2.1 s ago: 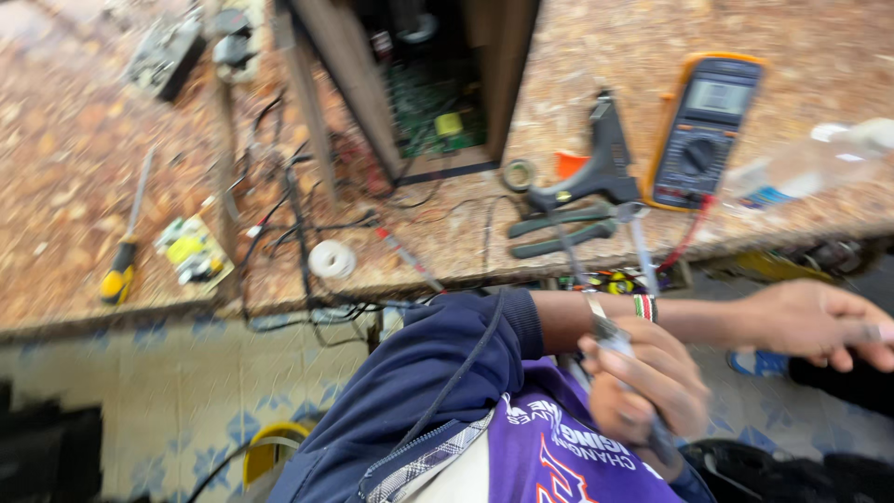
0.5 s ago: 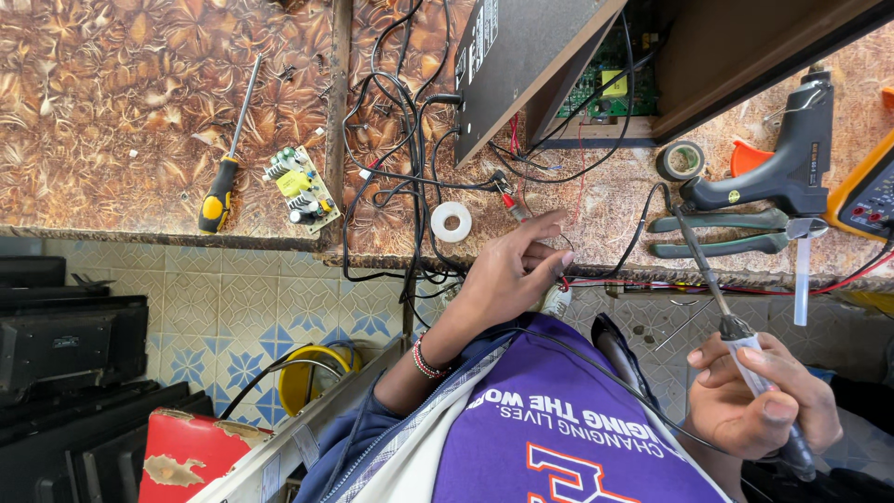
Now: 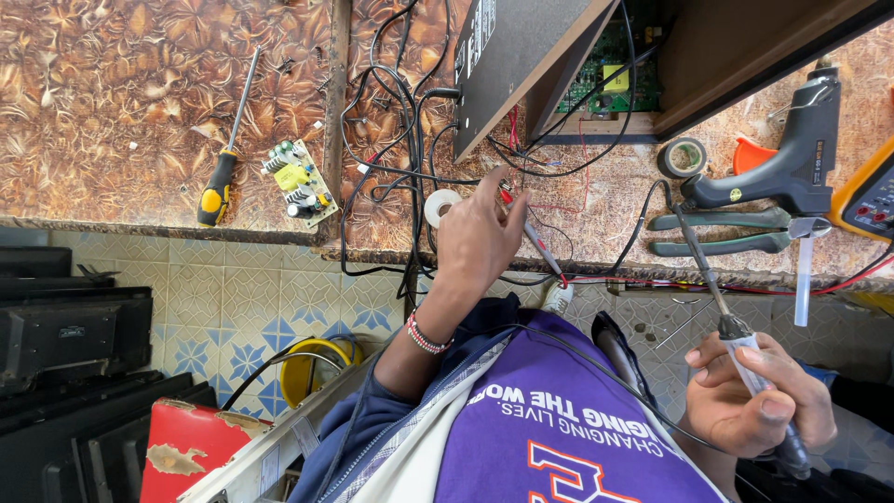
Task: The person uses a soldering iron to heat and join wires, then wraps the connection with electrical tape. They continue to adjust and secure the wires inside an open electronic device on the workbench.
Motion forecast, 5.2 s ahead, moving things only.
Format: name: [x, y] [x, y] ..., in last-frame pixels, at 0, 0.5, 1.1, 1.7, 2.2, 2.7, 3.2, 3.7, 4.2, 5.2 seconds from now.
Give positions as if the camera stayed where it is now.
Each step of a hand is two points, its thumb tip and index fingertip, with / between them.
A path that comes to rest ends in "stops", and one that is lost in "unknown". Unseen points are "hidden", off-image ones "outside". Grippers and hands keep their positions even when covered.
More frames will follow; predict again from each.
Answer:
soldering iron: [739, 340] [740, 340] [654, 231] [628, 218] [658, 226] [656, 250] [608, 251] [643, 263] [605, 224] [548, 195]
left hand: [528, 198]/[507, 170] [529, 193]/[516, 194] [560, 264]/[561, 256] [566, 273]/[565, 235] [554, 211]/[550, 210] [520, 195]/[512, 195] [472, 208]/[465, 210] [493, 210]/[481, 212] [508, 211]/[502, 210] [504, 208]/[502, 209]
right hand: [782, 401]/[751, 354] [782, 399]/[749, 354] [601, 270]/[619, 263] [578, 245]/[595, 248] [597, 255]/[613, 253] [608, 281]/[619, 273] [596, 305]/[591, 270] [706, 319]/[654, 256] [561, 263]/[564, 249] [513, 212]/[515, 211]

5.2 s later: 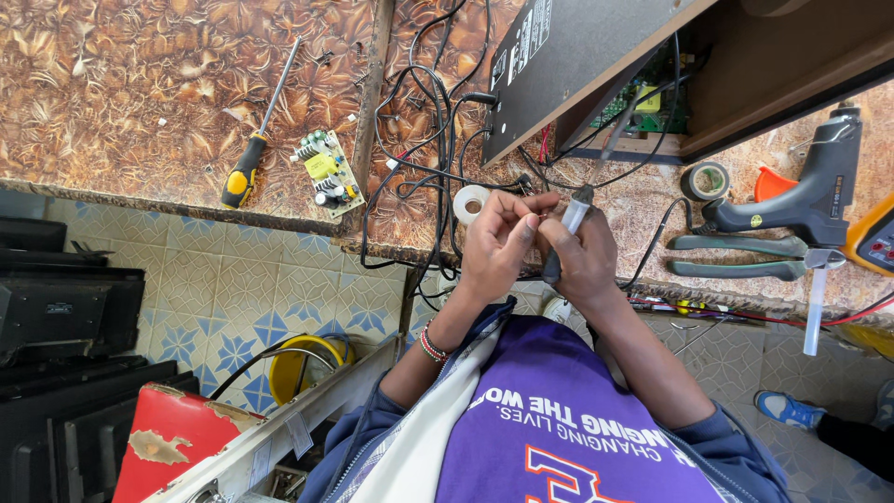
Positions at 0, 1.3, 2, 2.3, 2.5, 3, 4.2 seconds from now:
soldering iron: [578, 207] [625, 264] [622, 258] [623, 258] [626, 257] [623, 258] [639, 262]
left hand: [535, 216]/[532, 217] [507, 219]/[499, 223] stops
right hand: [542, 221]/[545, 220] [680, 266]/[628, 250] [683, 257]/[624, 243] [685, 257]/[625, 243] [689, 258]/[630, 244] [685, 255]/[626, 243] [705, 263]/[646, 248]

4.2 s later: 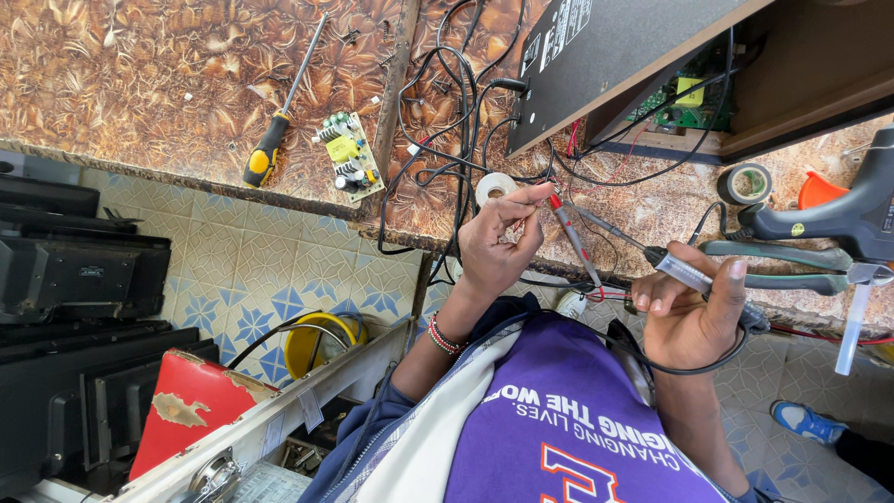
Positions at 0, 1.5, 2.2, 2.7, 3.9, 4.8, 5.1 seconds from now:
soldering iron: [666, 263] [706, 275] [646, 262] [644, 262] [648, 262] [660, 262] [662, 264]
right hand: [739, 269]/[675, 249] [784, 300]/[713, 268] [710, 270]/[653, 244] [711, 270]/[651, 242] [719, 270]/[656, 248] [735, 270]/[667, 249] [736, 273]/[670, 252]

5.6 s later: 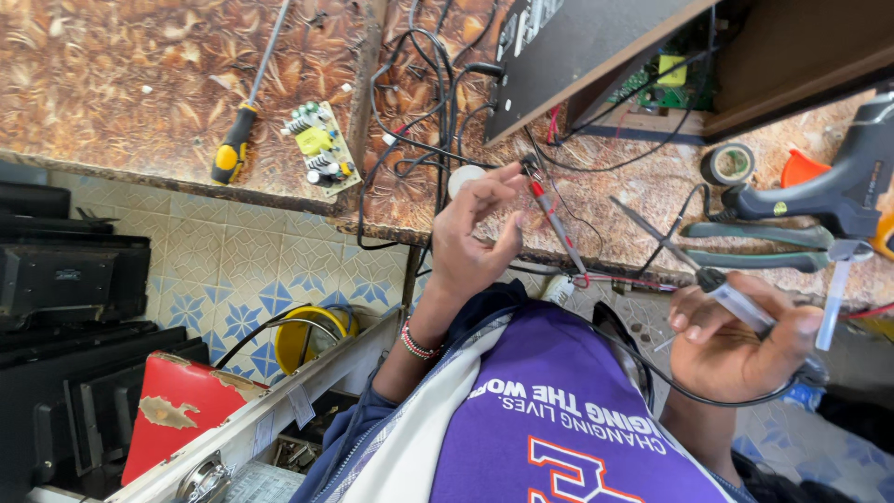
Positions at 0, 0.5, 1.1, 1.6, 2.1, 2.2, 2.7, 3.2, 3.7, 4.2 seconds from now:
soldering iron: [718, 286] [798, 326] [780, 321] [773, 318] [781, 321] [780, 321] [767, 316] [727, 296] [619, 238] [595, 234]
thin black wire: [576, 217] [576, 217] [576, 217] [576, 219] [587, 210] [591, 208] [609, 200] [571, 217] [568, 208] [557, 196]
left hand: [517, 214]/[509, 201] [571, 304]/[561, 299] [574, 276]/[585, 299] [545, 280]/[558, 242] [578, 235]/[574, 240] [577, 200]/[576, 202] [589, 187]/[586, 183] [543, 213]/[533, 212] [560, 232]/[553, 219] [559, 228]/[554, 219]
right hand: [807, 324]/[718, 298] [885, 387]/[813, 321] [873, 372]/[799, 319] [866, 362]/[790, 312] [874, 368]/[796, 316] [872, 369]/[797, 317] [859, 361]/[782, 311] [808, 335]/[744, 289] [577, 255]/[580, 253] [561, 240]/[556, 254]

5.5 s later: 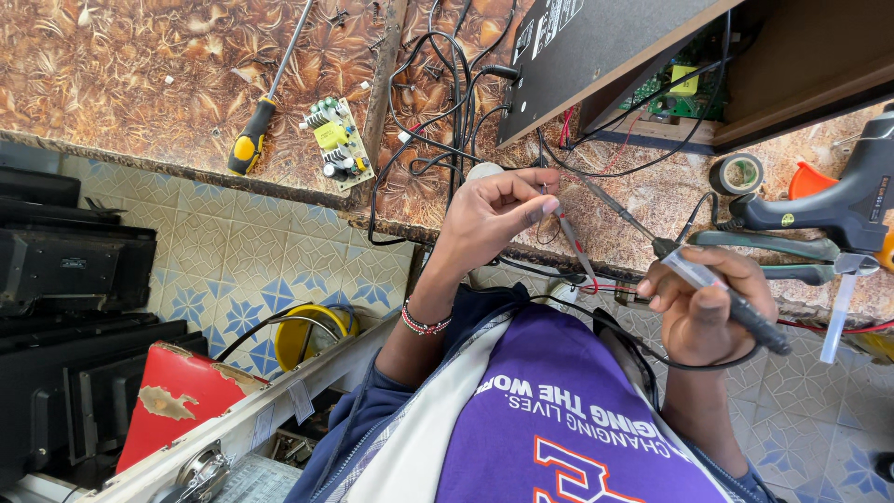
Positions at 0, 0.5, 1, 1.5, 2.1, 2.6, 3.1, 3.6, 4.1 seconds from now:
soldering iron: [675, 257] [675, 248] [659, 245] [656, 244] [652, 245] [652, 243] [656, 243] [666, 254] [669, 254]
right hand: [707, 294]/[691, 258] [720, 282]/[689, 246] [711, 269]/[669, 242] [709, 267]/[667, 243] [702, 265]/[661, 242] [704, 263]/[663, 240] [704, 264]/[665, 241] [726, 279]/[682, 251] [730, 281]/[684, 254]

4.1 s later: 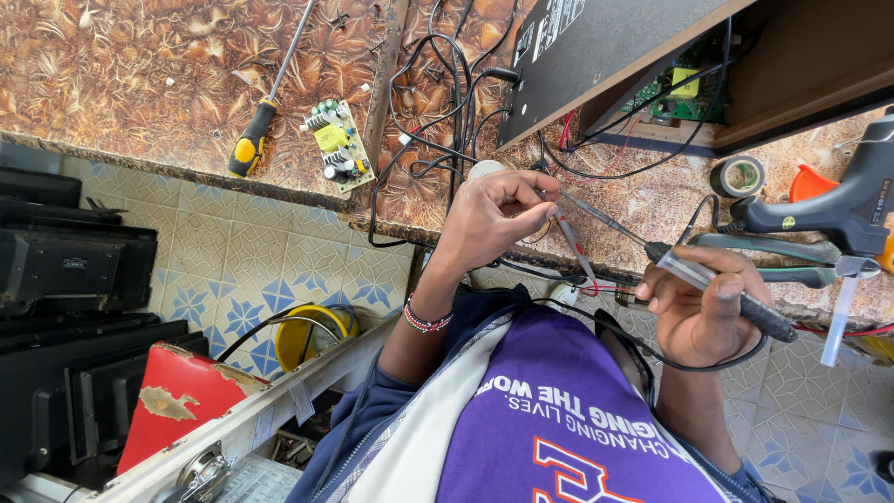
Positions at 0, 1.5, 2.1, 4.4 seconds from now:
soldering iron: [668, 258] [669, 262] [667, 308] hidden
thin black wire: [555, 217] [555, 221] [591, 209] [591, 209]
left hand: [552, 209]/[540, 220] [550, 219]/[538, 226] [529, 245]/[527, 244] outside
right hand: [729, 286]/[683, 258] [729, 290]/[686, 259] [693, 359]/[672, 308] [652, 296]/[635, 275]

